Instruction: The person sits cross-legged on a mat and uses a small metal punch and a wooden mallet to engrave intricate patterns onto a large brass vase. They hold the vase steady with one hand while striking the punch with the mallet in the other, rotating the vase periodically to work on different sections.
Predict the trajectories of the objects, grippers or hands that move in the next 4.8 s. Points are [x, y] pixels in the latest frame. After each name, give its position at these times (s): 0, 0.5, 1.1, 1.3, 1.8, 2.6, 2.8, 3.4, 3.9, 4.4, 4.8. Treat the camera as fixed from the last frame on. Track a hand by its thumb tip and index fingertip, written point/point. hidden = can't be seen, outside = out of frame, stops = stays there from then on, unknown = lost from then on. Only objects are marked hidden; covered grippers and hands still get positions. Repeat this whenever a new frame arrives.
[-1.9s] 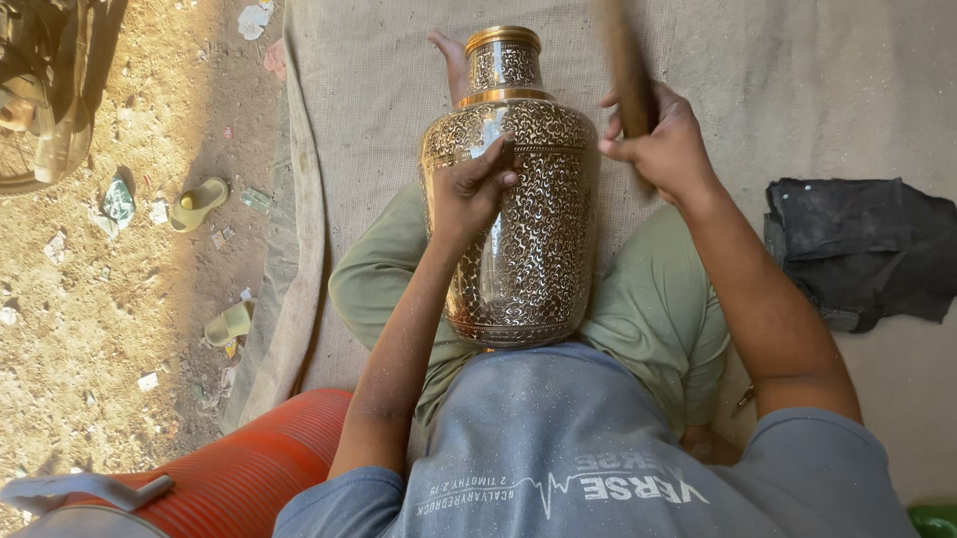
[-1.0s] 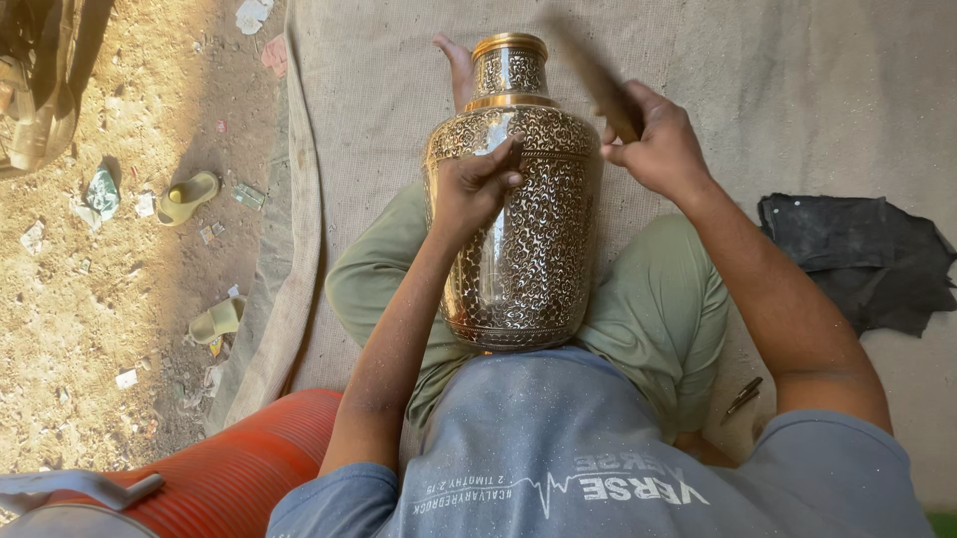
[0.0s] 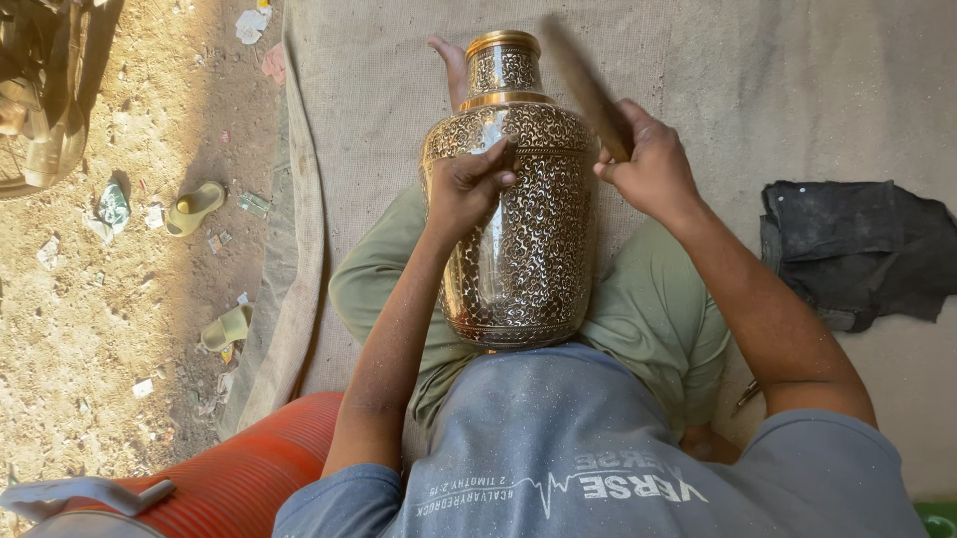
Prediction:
wooden mallet stick: [592, 96] [593, 145] [598, 140] [598, 137] [635, 89] [603, 118] [603, 117] [603, 121] [612, 110] [609, 126] [614, 121]
small metal punch: [510, 143] [506, 144] [505, 143] [507, 141] [503, 135] [519, 133] [522, 133] [528, 131] stops
left hand: [514, 172]/[517, 149] [509, 175]/[514, 152] [508, 173]/[515, 149] [508, 172]/[514, 149] [512, 167]/[512, 132] [524, 164]/[527, 151] [526, 163]/[530, 147] [527, 164]/[532, 135] [526, 163]/[534, 134] [525, 162]/[533, 138] [528, 158]/[537, 143]
right hand: [611, 157]/[604, 148] [608, 157]/[604, 145] [615, 156]/[604, 149] [613, 154]/[604, 145] [598, 130]/[600, 109] [608, 142]/[607, 103] [618, 146]/[610, 125] [624, 154]/[613, 136] [622, 160]/[618, 144] [625, 158]/[620, 146] [630, 151]/[624, 140]

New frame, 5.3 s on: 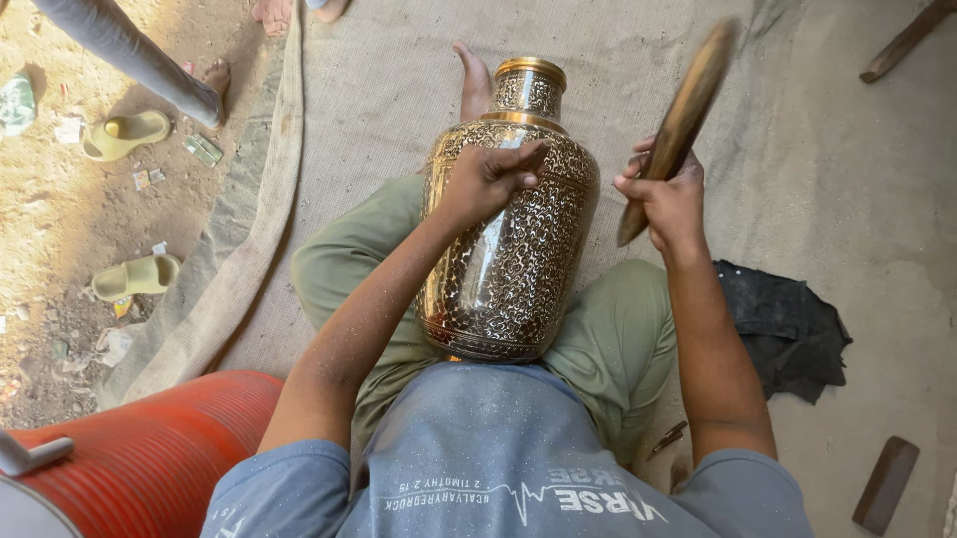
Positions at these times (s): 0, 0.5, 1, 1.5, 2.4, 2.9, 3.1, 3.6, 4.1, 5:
wooden mallet stick: [679, 131] [617, 177] [645, 159] [655, 168] [673, 174] [645, 179] [644, 179] [675, 151] [644, 181] [685, 165]
small metal punch: [540, 148] [565, 151] [576, 148] [578, 147] [588, 148] [587, 146] [584, 147] [584, 139] [590, 140] [592, 141]
left hand: [538, 179]/[547, 156] [550, 179]/[571, 158] [562, 175]/[584, 148] [570, 174]/[592, 146] [571, 175]/[595, 147] [570, 174]/[591, 150] [568, 175]/[588, 156] [567, 169]/[588, 144] [572, 164]/[594, 144] [576, 168]/[601, 137]
right hand: [620, 185]/[628, 155] [636, 206]/[631, 180] [633, 207]/[635, 180] [634, 210]/[640, 186] [637, 219]/[646, 194] [639, 218]/[649, 193] [638, 216]/[650, 188] [662, 203]/[671, 170] [644, 231]/[642, 208] [643, 215]/[650, 177]

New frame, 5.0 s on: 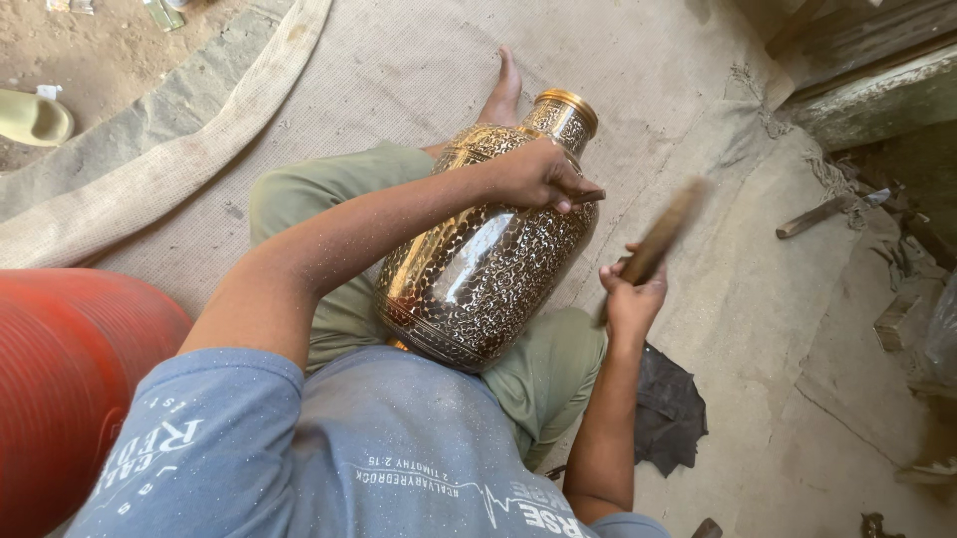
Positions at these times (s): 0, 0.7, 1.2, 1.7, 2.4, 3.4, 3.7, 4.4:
wooden mallet stick: [653, 247] [623, 243] [637, 256] [588, 241] [622, 243] [567, 243] [590, 234] [563, 254]
small metal punch: [595, 194] [590, 196] [577, 194] [559, 186] [546, 181] [541, 182] stops
left hand: [572, 211]/[603, 194] [567, 211]/[593, 200] [553, 210]/[583, 194] [535, 200]/[557, 194] [527, 197]/[548, 186] [521, 197]/[541, 190] stops
right hand: [604, 274]/[622, 245] [596, 279]/[621, 253] [590, 276]/[614, 251] [579, 267]/[600, 246] [569, 256]/[591, 242] [563, 259]/[576, 246] [560, 258]/[572, 248] [562, 266]/[578, 257]

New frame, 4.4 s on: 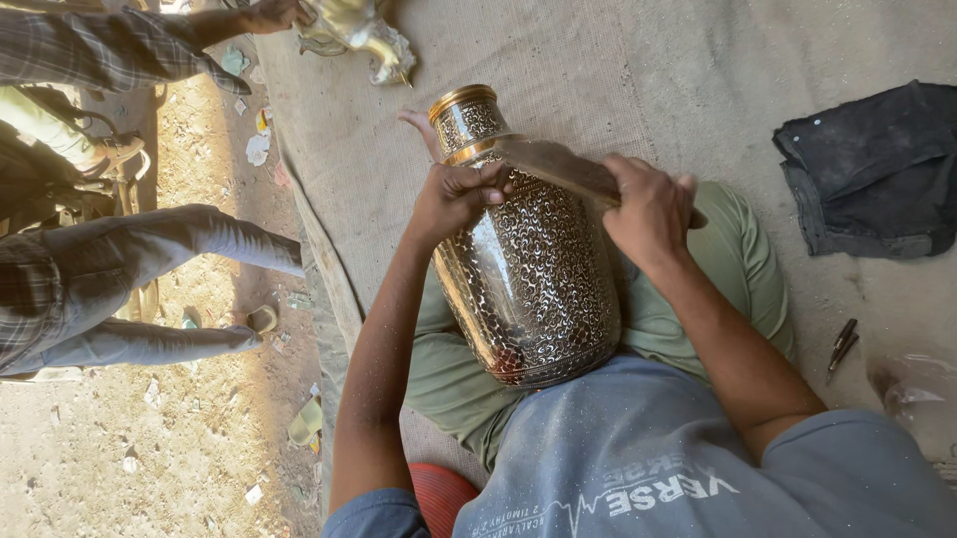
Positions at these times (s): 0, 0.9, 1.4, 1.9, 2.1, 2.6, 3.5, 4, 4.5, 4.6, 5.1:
wooden mallet stick: [592, 179] [592, 154] [608, 169] [595, 178] [597, 184] [623, 214] [680, 184] [615, 123] [591, 184] [582, 150] [596, 190]
small metal punch: [501, 170] [503, 167] [509, 159] [519, 165] [521, 164] [393, 216] [494, 203] [519, 197] [511, 208] stops
left hand: [502, 191]/[512, 175] [501, 189]/[511, 176] [506, 187]/[515, 168] [516, 192]/[527, 171] [517, 188]/[527, 163] [398, 195]/[388, 186] [508, 232]/[489, 195] [533, 228]/[523, 191] [527, 227]/[523, 203] stops
right hand: [604, 187]/[606, 167] [606, 186]/[606, 172] [609, 180]/[612, 158] [613, 187]/[615, 178] [613, 203]/[624, 169] [591, 232]/[606, 227] [643, 224]/[669, 188] [613, 193]/[605, 145] [616, 189]/[598, 161] [619, 189]/[600, 164] [619, 195]/[608, 167]

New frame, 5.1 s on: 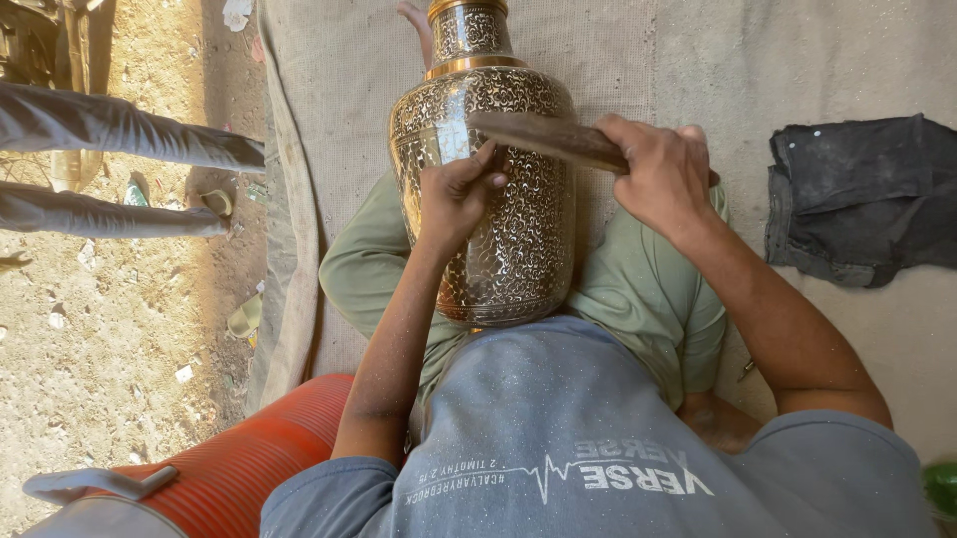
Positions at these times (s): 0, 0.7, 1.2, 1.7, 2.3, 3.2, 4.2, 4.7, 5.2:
wooden mallet stick: [583, 146] [589, 134] [591, 125] [601, 142] [613, 85] [596, 106] [590, 106] [577, 63] [572, 55]
small metal punch: [492, 145] [504, 140] [506, 140] [511, 140] [512, 130] [503, 129] [500, 132] [513, 126] [520, 122]
left hand: [503, 172]/[505, 139] [505, 171]/[511, 147] [504, 168]/[513, 146] [508, 169]/[515, 156] [514, 157]/[517, 125] [512, 156]/[507, 120] [513, 154]/[506, 118] [516, 151]/[513, 117] [518, 147]/[520, 118]
right hand: [604, 158]/[601, 125] [607, 163]/[603, 138] [610, 165]/[605, 142] [621, 161]/[616, 142] [626, 138]/[620, 98] [621, 117]/[608, 90] [612, 114]/[590, 80] [606, 121]/[578, 81] [590, 113]/[568, 78]

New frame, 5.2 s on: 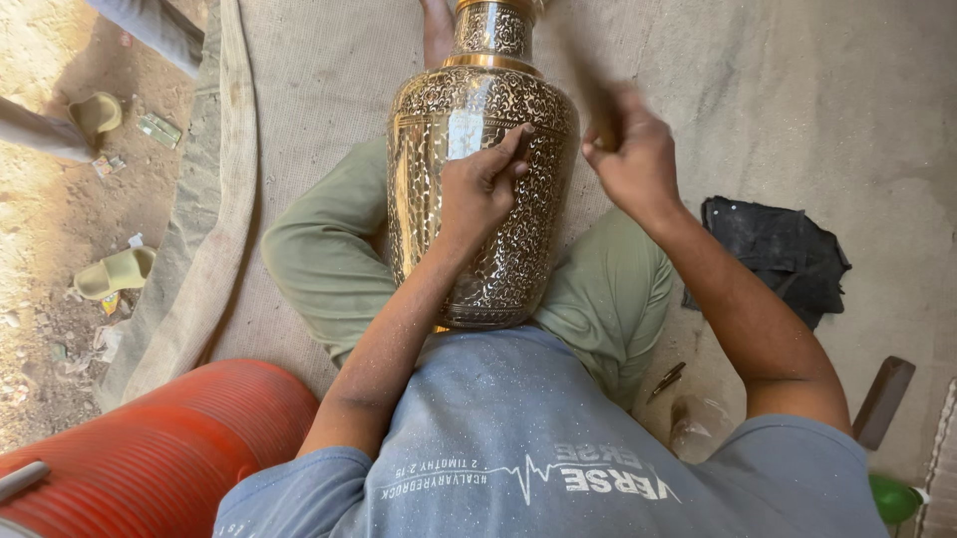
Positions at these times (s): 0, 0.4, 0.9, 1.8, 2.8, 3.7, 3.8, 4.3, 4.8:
wooden mallet stick: [589, 84] [630, 68] [608, 124] [572, 54] [575, 90] [592, 86] [586, 110] [587, 95] [592, 114]
small metal punch: [526, 131] [527, 131] [496, 117] [504, 127] [512, 126] [521, 124] [517, 123] [498, 130] [513, 136]
left hand: [518, 155]/[528, 128] [520, 154]/[532, 127] [508, 152]/[501, 113] [512, 153]/[506, 115] [515, 151]/[516, 119] [522, 149]/[523, 118] [522, 148]/[523, 118] [518, 148]/[509, 110] [521, 171]/[514, 131]
right hand: [590, 142]/[582, 105] [582, 129]/[586, 87] [584, 183]/[615, 147] [609, 103]/[585, 78] [611, 116]/[594, 99] [621, 124]/[603, 109] [624, 125]/[606, 112] [612, 97]/[596, 55] [638, 132]/[618, 107]

